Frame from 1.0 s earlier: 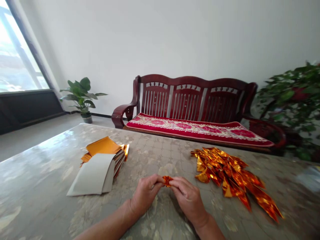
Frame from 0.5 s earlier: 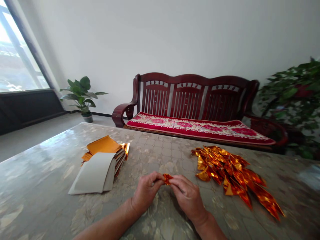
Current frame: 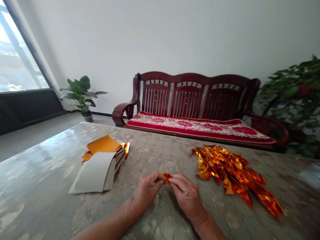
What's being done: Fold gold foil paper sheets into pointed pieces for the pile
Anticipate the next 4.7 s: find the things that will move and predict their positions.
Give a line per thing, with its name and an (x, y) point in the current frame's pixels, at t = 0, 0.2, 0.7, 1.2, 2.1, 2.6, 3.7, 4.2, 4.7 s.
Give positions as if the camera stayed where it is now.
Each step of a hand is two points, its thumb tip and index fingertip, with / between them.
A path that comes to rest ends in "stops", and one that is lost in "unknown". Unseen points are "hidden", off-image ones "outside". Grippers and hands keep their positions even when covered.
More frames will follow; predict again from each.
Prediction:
left hand: (163, 180)/(165, 182) (163, 180)/(165, 182) (163, 180)/(165, 182) (164, 178)/(165, 175) (166, 181)/(169, 181) (165, 180)/(166, 183) stops

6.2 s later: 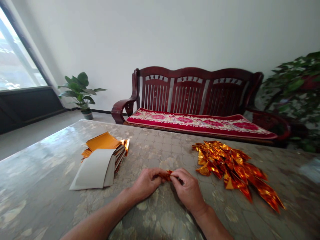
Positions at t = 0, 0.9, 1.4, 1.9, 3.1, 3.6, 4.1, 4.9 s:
left hand: (160, 180)/(171, 176) (164, 177)/(167, 181) (165, 178)/(169, 182) (164, 181)/(165, 186) (163, 179)/(168, 183) (162, 185)/(167, 190) (158, 176)/(164, 179) (157, 174)/(163, 178)
right hand: (173, 175)/(170, 178) (172, 176)/(169, 179) (172, 177)/(169, 181) (171, 180)/(167, 185) (174, 181)/(166, 181) (173, 186)/(166, 188) (178, 179)/(168, 180) (174, 179)/(165, 176)

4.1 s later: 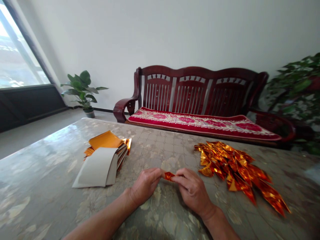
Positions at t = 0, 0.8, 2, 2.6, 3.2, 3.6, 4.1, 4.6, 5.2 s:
left hand: (161, 176)/(166, 179) (159, 174)/(165, 178) (159, 174)/(163, 176) (158, 172)/(161, 172) (158, 174)/(162, 174) (159, 174)/(162, 174) (161, 174)/(161, 174) (160, 177)/(161, 181) (162, 177)/(163, 181)
right hand: (180, 180)/(171, 180) (177, 179)/(168, 176) (178, 177)/(170, 178) (183, 170)/(177, 163) (178, 173)/(175, 171) (179, 173)/(175, 169) (180, 179)/(174, 179) (178, 179)/(174, 181) (174, 180)/(171, 181)

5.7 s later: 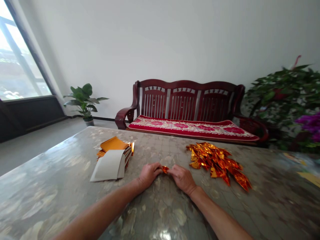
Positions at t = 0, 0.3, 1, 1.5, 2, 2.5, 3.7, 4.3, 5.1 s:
left hand: (162, 169)/(162, 171) (161, 170)/(164, 172) (164, 171)/(167, 172) (164, 171)/(168, 172) (162, 170)/(167, 171) (161, 169)/(165, 172) (159, 167)/(160, 166) (159, 170)/(161, 158) (158, 169)/(160, 157)
right hand: (171, 171)/(166, 173) (172, 173)/(165, 173) (172, 172)/(165, 172) (172, 172)/(165, 171) (172, 170)/(165, 171) (173, 171)/(167, 173) (175, 170)/(171, 167) (176, 173)/(171, 161) (174, 172)/(169, 170)

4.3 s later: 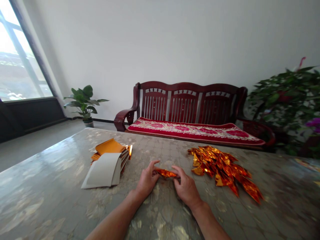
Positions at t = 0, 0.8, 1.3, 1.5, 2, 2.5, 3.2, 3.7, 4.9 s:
folded gold foil piece: (166, 173) (165, 174) (173, 166) (182, 163) (209, 167) (208, 169) (203, 167) hidden hidden
left hand: (158, 176)/(160, 162) (157, 175)/(159, 161) (157, 175)/(158, 161) (157, 174)/(160, 163) (158, 175)/(161, 168) (159, 176)/(162, 173) (158, 175)/(162, 173) (160, 168)/(162, 168) (111, 166)/(107, 156)
right hand: (177, 180)/(171, 167) (175, 179)/(169, 176) (183, 172)/(178, 172) (190, 170)/(186, 168) (212, 168)/(209, 167) (212, 171)/(209, 169) (206, 169)/(203, 167) (176, 182)/(173, 184) (176, 180)/(173, 184)

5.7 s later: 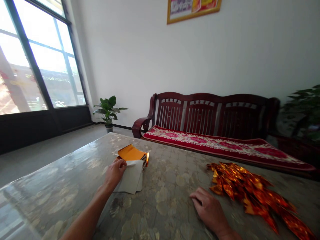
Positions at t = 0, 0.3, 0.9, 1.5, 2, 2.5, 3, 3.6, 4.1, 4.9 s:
gold foil sheet with gray back: (129, 176) (135, 166) (178, 187) (180, 188) (179, 188) (179, 189) (184, 184) (184, 180) stops
left hand: (124, 166)/(126, 166) (126, 163)/(126, 160) (163, 192)/(173, 186) (172, 200)/(176, 202) (174, 202)/(177, 208) (176, 202)/(179, 207) (175, 199)/(180, 201) (176, 188)/(175, 191) (177, 188)/(175, 194) (175, 186)/(171, 189)
right hand: (195, 197)/(191, 200) (195, 196)/(191, 200) (192, 199)/(188, 183) (191, 205)/(188, 206) (190, 211)/(186, 206) (192, 208)/(188, 207) (194, 198)/(192, 201) (192, 191)/(193, 197) (192, 193)/(193, 200) (193, 191)/(193, 197)

